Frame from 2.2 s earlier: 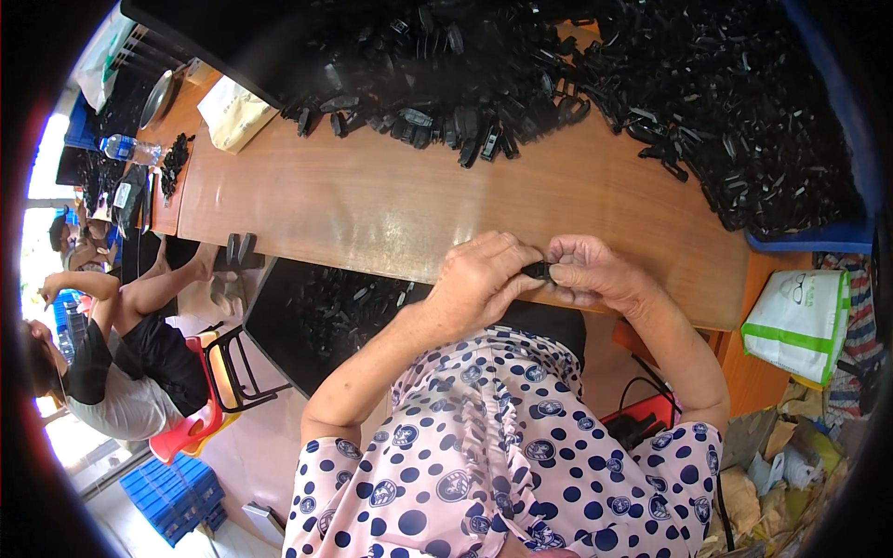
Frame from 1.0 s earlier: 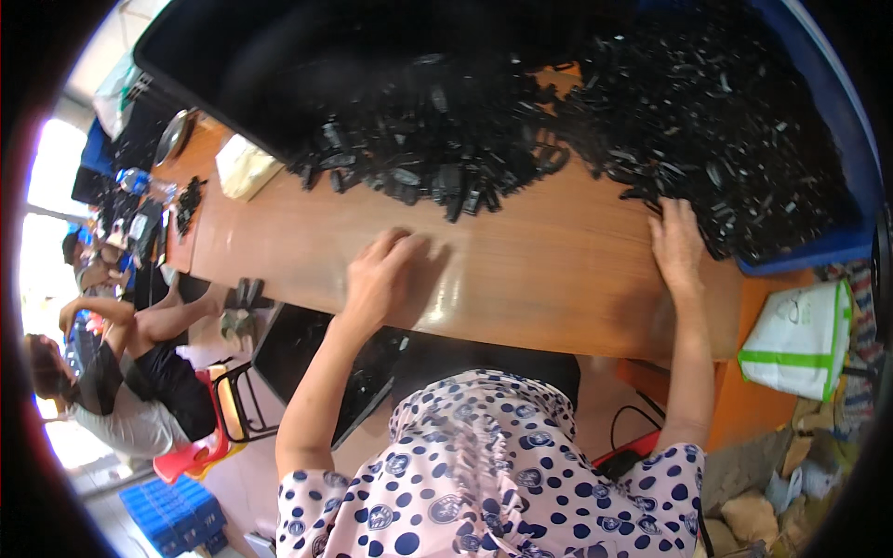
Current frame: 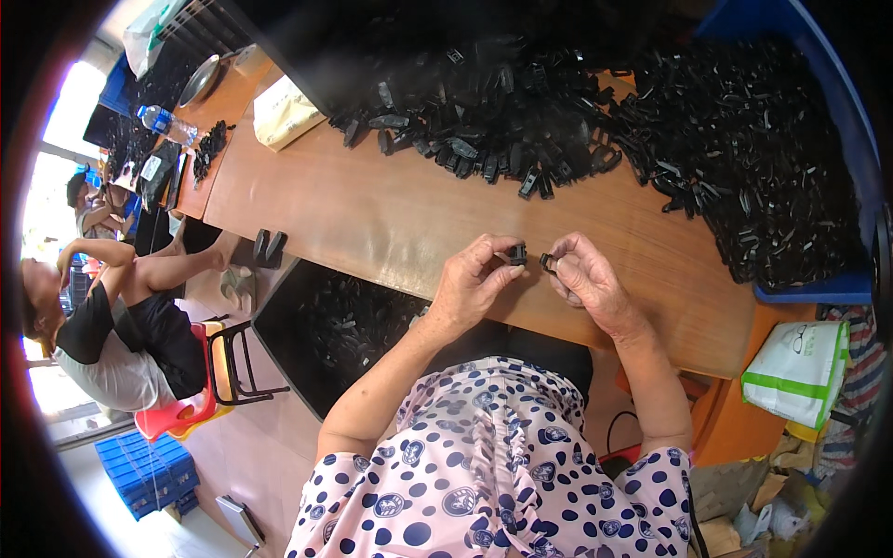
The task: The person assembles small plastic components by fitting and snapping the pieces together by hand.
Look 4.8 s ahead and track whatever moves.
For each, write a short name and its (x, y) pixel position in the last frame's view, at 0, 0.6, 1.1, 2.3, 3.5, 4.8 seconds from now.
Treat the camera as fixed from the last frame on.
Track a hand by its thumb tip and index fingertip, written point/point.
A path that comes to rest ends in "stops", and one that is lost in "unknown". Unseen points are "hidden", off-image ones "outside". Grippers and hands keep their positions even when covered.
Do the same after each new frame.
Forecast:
black plastic buckle body: (516, 254) (538, 294) (548, 310) hidden hidden hidden
black plastic loop frame: (548, 262) (554, 296) (561, 315) hidden hidden hidden
black plastic buckle body: hidden hidden hidden hidden (511, 247) (532, 387)
black plastic loop frame: hidden hidden hidden hidden (533, 242) (548, 388)
left hand: (517, 272)/(518, 245) (530, 306)/(541, 283) (550, 330)/(555, 310) (552, 223)/(555, 219) (517, 263)/(506, 245) (525, 396)/(533, 380)
right hand: (561, 262)/(553, 257) (557, 295)/(558, 290) (566, 309)/(547, 311) (615, 259)/(617, 237) (533, 242)/(533, 231) (550, 389)/(553, 384)

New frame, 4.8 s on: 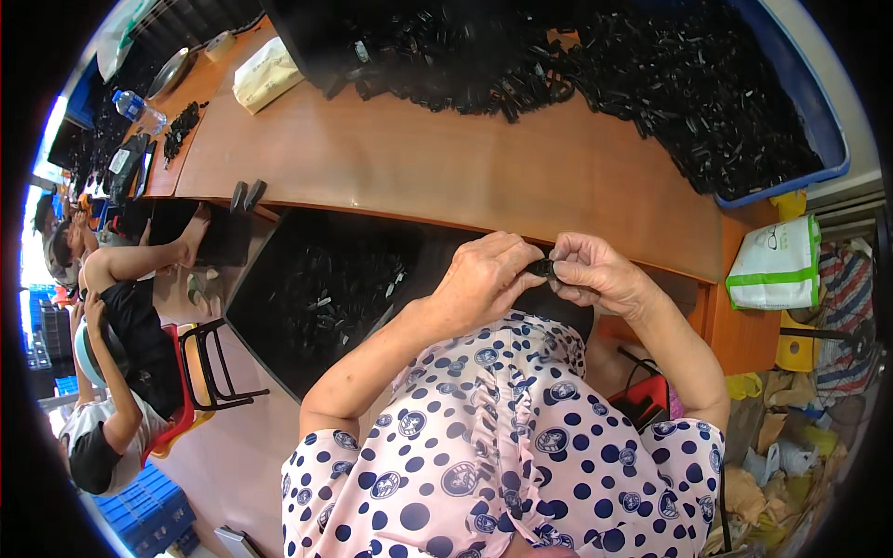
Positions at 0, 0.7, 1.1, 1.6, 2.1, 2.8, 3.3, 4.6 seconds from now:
black plastic buckle body: (537, 268) (457, 252) hidden hidden hidden hidden hidden hidden
black plastic loop frame: (553, 272) (466, 257) hidden hidden hidden hidden hidden hidden
black plastic buckle body: hidden hidden hidden hidden (522, 168) (521, 173) (533, 204) (438, 250)
black plastic loop frame: hidden hidden hidden hidden (558, 154) (540, 170) (549, 201) (445, 247)
left hand: (532, 281)/(537, 258) (461, 260)/(462, 244) (437, 181)/(450, 160) (499, 127)/(515, 118) (519, 178)/(521, 161) (518, 184)/(524, 161) (530, 217)/(528, 199) (440, 260)/(458, 246)
right hand: (555, 270)/(556, 269) (473, 266)/(459, 268) (623, 122)/(621, 107) (616, 120)/(606, 108) (560, 154)/(552, 143) (547, 165)/(542, 163) (546, 202)/(556, 200) (458, 245)/(441, 262)

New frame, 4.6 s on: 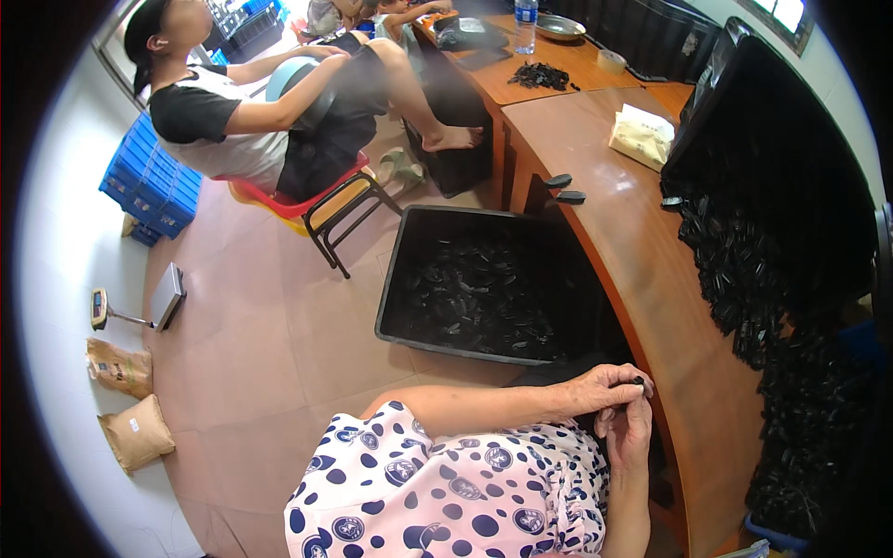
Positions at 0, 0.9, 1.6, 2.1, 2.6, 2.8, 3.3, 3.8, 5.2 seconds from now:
bunch of black plastic buckle bodies: hidden hidden hidden hidden (710, 283) (708, 318) (715, 324) stops
black plastic buckle body: hidden hidden hidden hidden hidden hidden (700, 353) (696, 362) (696, 403)
black plastic loop frame: hidden hidden hidden hidden hidden hidden (766, 414) (738, 408) (706, 416)
left hand: (638, 390)/(647, 393) (617, 423)/(620, 420) (616, 416)/(618, 418) (650, 419)/(656, 414) (700, 275)/(719, 266) (706, 313)/(723, 305) (697, 349)/(699, 336) (695, 373)/(698, 366) (692, 410)/(705, 399)
right hand: (648, 393)/(624, 388) outside/(293, 525) (656, 390)/(675, 348) (720, 436)/(724, 433) (758, 418)/(770, 408) (758, 413)/(769, 407) (772, 407)/(773, 408) (738, 415)/(744, 412) (696, 416)/(708, 411)

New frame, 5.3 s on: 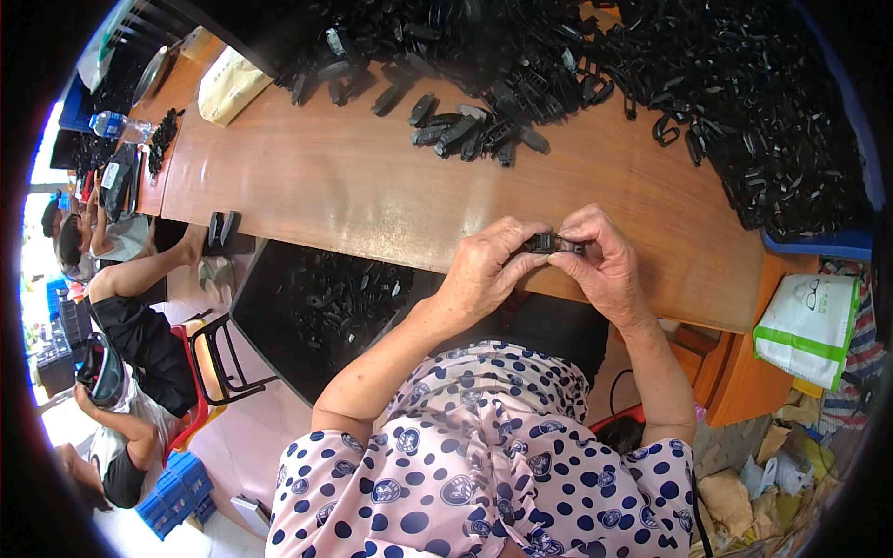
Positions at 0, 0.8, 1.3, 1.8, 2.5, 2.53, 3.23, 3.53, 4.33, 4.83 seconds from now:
black plastic buckle body: (539, 243) (543, 274) (541, 293) (567, 275) hidden hidden hidden hidden hidden hidden
black plastic loop frame: (568, 246) (566, 274) (556, 295) (579, 286) hidden hidden hidden hidden hidden hidden
black plastic buckle body: hidden hidden hidden hidden hidden hidden (535, 182) (540, 195) (551, 231) (557, 261)
black plastic loop frame: (666, 133) (666, 133) (666, 133) (666, 133) (666, 133) (666, 133) (605, 172) (574, 194) (571, 233) (573, 269)
left hand: (541, 260)/(543, 230) (536, 286)/(550, 254) (532, 304)/(540, 281) (564, 292)/(574, 268) (538, 214)/(543, 209) (522, 192)/(524, 185) (536, 200)/(530, 174) (534, 212)/(528, 192) (547, 244)/(555, 217) (553, 275)/(561, 252)
right hand: (553, 257)/(564, 241) (560, 285)/(564, 267) (558, 296)/(560, 287) (592, 285)/(538, 255) (602, 240)/(600, 208) (624, 213)/(625, 183) (627, 181)/(628, 172) (587, 207)/(595, 196) (578, 235)/(579, 230) (578, 267)/(578, 261)

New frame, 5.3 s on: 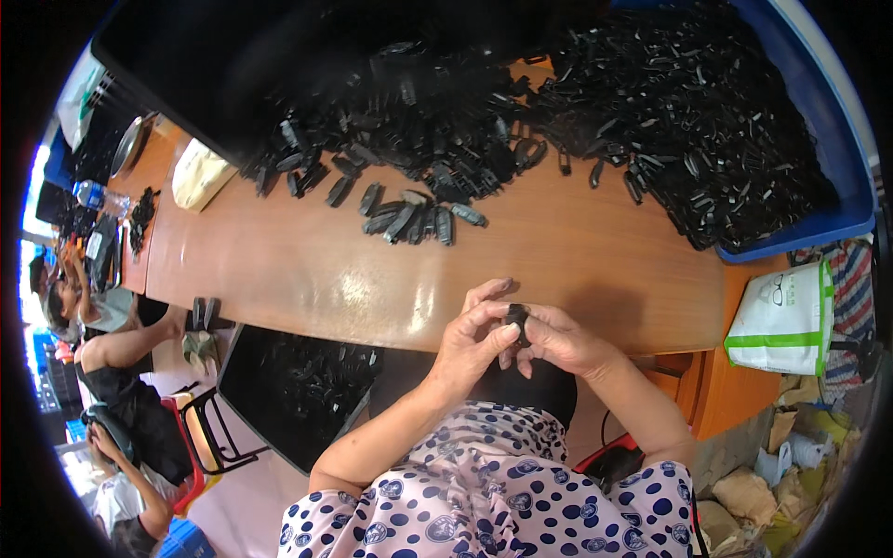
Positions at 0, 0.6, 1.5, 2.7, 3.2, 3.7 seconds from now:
black plastic buckle body: (469, 215) (486, 213) (503, 298) (512, 344) (488, 345) hidden
black plastic loop frame: hidden (601, 165) (526, 301) (531, 341) (500, 358) hidden
left hand: (516, 328)/(522, 314) (463, 217)/(474, 205) (501, 310)/(503, 285) (511, 352)/(515, 329) (488, 359)/(490, 335) (345, 384)/(329, 363)
right hand: (523, 321)/(488, 314) (592, 166)/(610, 167) (533, 295)/(533, 292) (529, 341)/(531, 335) (494, 361)/(463, 361) (559, 244)/(558, 214)

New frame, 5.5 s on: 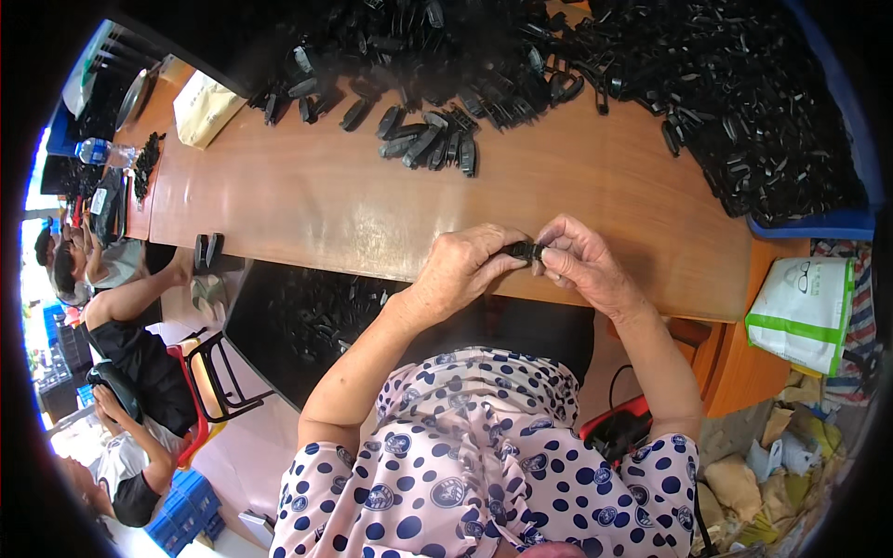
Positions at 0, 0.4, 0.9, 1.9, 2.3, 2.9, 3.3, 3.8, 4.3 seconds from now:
black plastic buckle body: (519, 251) (527, 257) (538, 283) hidden hidden hidden hidden hidden hidden
black plastic loop frame: (540, 252) (541, 257) (555, 285) hidden hidden hidden hidden hidden hidden
black plastic buckle body: hidden hidden hidden hidden (362, 134) (468, 216) (493, 232) (503, 246) (531, 244)
black plastic loop frame: hidden hidden hidden hidden (645, 134) (522, 209) (523, 223) (518, 246) (542, 259)
left hand: (517, 261)/(520, 237) (518, 265)/(523, 244) (539, 297)/(545, 274) (372, 131)/(399, 109) (363, 152)/(367, 129) (470, 229)/(462, 206) (493, 242)/(486, 221) (500, 257)/(501, 236) (531, 262)/(528, 235)
right hand: (544, 255)/(540, 245) (545, 262)/(541, 252) (551, 286)/(547, 288) (672, 130)/(683, 128) (654, 147)/(659, 138) (520, 211)/(528, 192) (518, 224)/(524, 211) (520, 245)/(529, 240) (544, 244)/(523, 238)

